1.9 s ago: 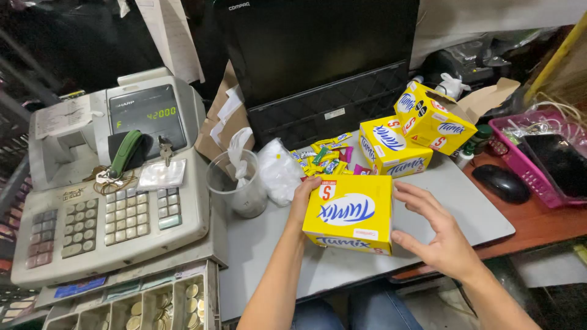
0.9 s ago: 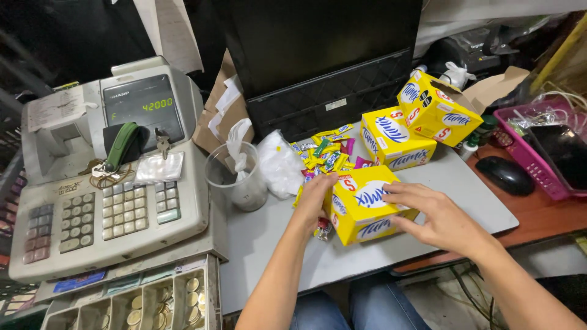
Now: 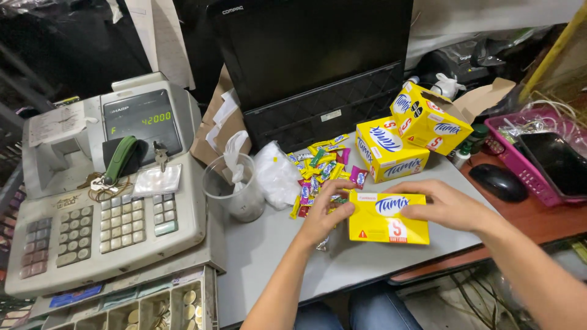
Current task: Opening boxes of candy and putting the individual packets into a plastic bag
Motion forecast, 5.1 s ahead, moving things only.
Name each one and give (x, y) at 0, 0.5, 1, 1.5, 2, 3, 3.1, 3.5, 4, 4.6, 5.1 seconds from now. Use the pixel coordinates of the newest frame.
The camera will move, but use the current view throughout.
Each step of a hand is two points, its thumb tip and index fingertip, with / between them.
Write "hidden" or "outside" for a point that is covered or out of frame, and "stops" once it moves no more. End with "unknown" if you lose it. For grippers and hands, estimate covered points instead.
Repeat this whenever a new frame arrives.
yellow Tumix candy box: (389, 218) (387, 210) (387, 213) (386, 214) (387, 232) (376, 262) (374, 260) (371, 246) (357, 236) (350, 229) (366, 239)
left hand: (352, 206)/(356, 189) (367, 217)/(360, 186) (367, 218)/(365, 185) (365, 215)/(368, 185) (364, 251)/(360, 204) (345, 263)/(345, 250) (343, 261)/(343, 250) (408, 271)/(377, 249) (400, 265)/(397, 274) (375, 265)/(366, 263) (359, 274)/(354, 274)
right hand: (399, 214)/(382, 199) (383, 200)/(376, 194) (366, 193)/(388, 200) (371, 193)/(379, 199) (373, 202)/(363, 212) (356, 262)/(367, 253) (354, 259)/(369, 249) (351, 225)/(370, 222) (378, 236)/(384, 231) (365, 229)/(360, 224) (356, 172)/(349, 169)

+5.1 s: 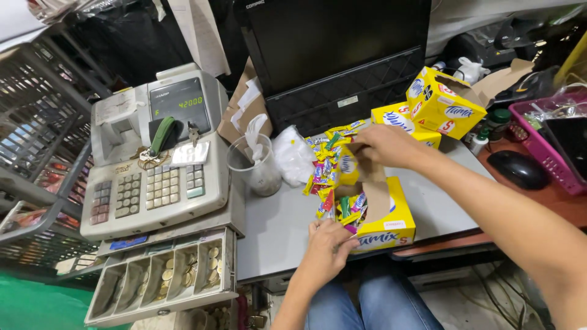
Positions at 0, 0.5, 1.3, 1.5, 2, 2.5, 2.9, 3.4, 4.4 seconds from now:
yellow Tumix candy box: (369, 213) (366, 212) (371, 202) (366, 203) (354, 191) (340, 151) (337, 129) (328, 103) (336, 111)
left hand: (358, 242)/(354, 242) (344, 174)/(361, 147) (357, 169)/(349, 173) (346, 165)/(335, 171) (335, 161)/(332, 162) (283, 137)/(311, 145) (312, 123)/(295, 142) (314, 103)/(300, 107) (295, 111)/(300, 118)
right hand: (364, 152)/(358, 150) (379, 215)/(360, 201) (390, 210)/(386, 198) (398, 215)/(397, 210) (390, 204)/(377, 200) (363, 123)/(361, 125) (362, 113)/(357, 122) (355, 94)/(353, 103) (368, 102)/(362, 102)

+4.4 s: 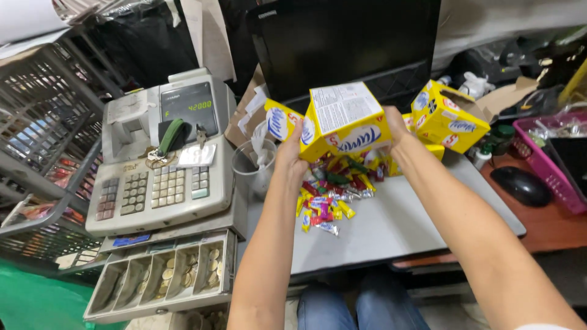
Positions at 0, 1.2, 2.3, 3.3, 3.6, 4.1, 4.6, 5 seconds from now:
yellow Tumix candy box: (341, 121) (358, 132) (406, 279) (406, 255) (407, 258) (394, 253) (390, 249) (399, 249)
torn empty yellow Tumix box: (449, 116) (449, 116) (441, 102) (386, 197) (382, 197) (368, 196) (358, 192) (364, 193)
left hand: (302, 119)/(306, 125) (302, 146)/(295, 149) (393, 265)/(396, 260) (351, 200)/(360, 201) (381, 224)/(333, 191) (372, 224)/(333, 188) (346, 216)/(326, 186) (351, 219)/(325, 186)
right hand: (373, 113)/(368, 113) (355, 124)/(359, 102) (449, 144)/(431, 145) (374, 237)/(393, 246) (371, 235)/(383, 244) (416, 261)/(403, 236) (386, 264)/(403, 242) (391, 252)/(419, 238)

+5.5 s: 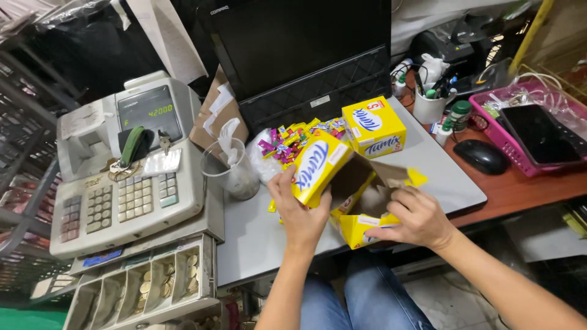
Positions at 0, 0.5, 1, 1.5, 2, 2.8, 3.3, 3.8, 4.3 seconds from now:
yellow Tumix candy box: (369, 223) (373, 231) (418, 220) (466, 185) (463, 174) (391, 145) (403, 148) stops
torn empty yellow Tumix box: (327, 171) (343, 182) (383, 174) (446, 136) (470, 123) (383, 105) (384, 111) stops
yellow Tumix candy box: (374, 127) (374, 127) (374, 127) (374, 127) (374, 120) (318, 165) (380, 214) (364, 218) (368, 220)
left hand: (326, 192)/(294, 165) (342, 209)/(321, 174) (381, 204)/(355, 171) (383, 137)/(375, 118) (415, 128)/(374, 104) (299, 181)/(284, 149) (383, 261)/(376, 201) (365, 261)/(327, 201) (371, 249)/(331, 194)
right hand: (365, 227)/(394, 213) (367, 238)/(389, 208) (415, 231)/(456, 192) (468, 208)/(510, 176) (475, 200)/(495, 182) (411, 155)/(418, 134) (428, 186)/(440, 164) (394, 216)/(389, 207) (378, 232)/(347, 195)

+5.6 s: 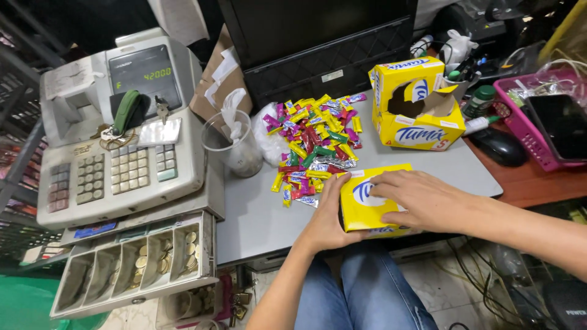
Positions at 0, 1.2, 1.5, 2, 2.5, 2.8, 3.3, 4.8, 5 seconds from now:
yellow Tumix candy box: (378, 200) (379, 199) (376, 199) (375, 197) (370, 180) (374, 178) (366, 177) (380, 189) (387, 186)
left hand: (370, 239)/(351, 175) (368, 239)/(352, 179) (372, 240)/(354, 180) (371, 240)/(352, 181) (374, 223)/(350, 170) (373, 220)/(349, 169) (370, 217)/(347, 171) (375, 219)/(352, 201) (381, 218)/(347, 193)
right hand: (382, 220)/(376, 198) (388, 214)/(383, 209) (393, 204)/(391, 200) (382, 211)/(380, 207) (384, 183)/(382, 177) (381, 178)/(370, 169) (379, 164)/(371, 159) (369, 157)/(371, 160) (368, 159)/(372, 170)

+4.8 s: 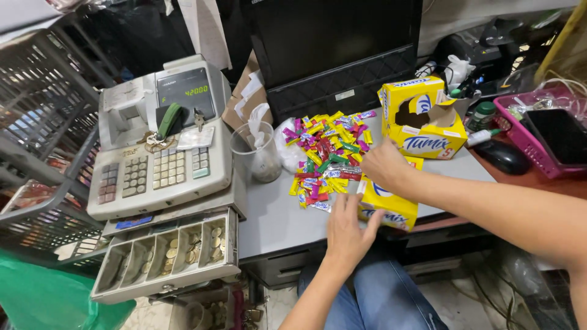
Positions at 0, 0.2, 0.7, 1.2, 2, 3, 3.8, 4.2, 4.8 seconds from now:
yellow Tumix candy box: (390, 194) (397, 191) (406, 200) (406, 195) (403, 192) (409, 191) (414, 192) (407, 189) (405, 183)
left hand: (385, 213)/(363, 198) (390, 211)/(359, 191) (396, 231)/(364, 169) (398, 241)/(372, 178) (403, 235)/(378, 190) (413, 228)/(384, 185) (408, 225)/(390, 191) (400, 221)/(385, 190) (422, 224)/(413, 200)
right hand: (379, 164)/(380, 167) (378, 167)/(382, 177) (382, 174)/(385, 180) (373, 169)/(376, 172) (384, 165)/(390, 165) (408, 221)/(402, 198) (409, 220)/(410, 199) (398, 219)/(403, 205) (442, 215)/(430, 204)

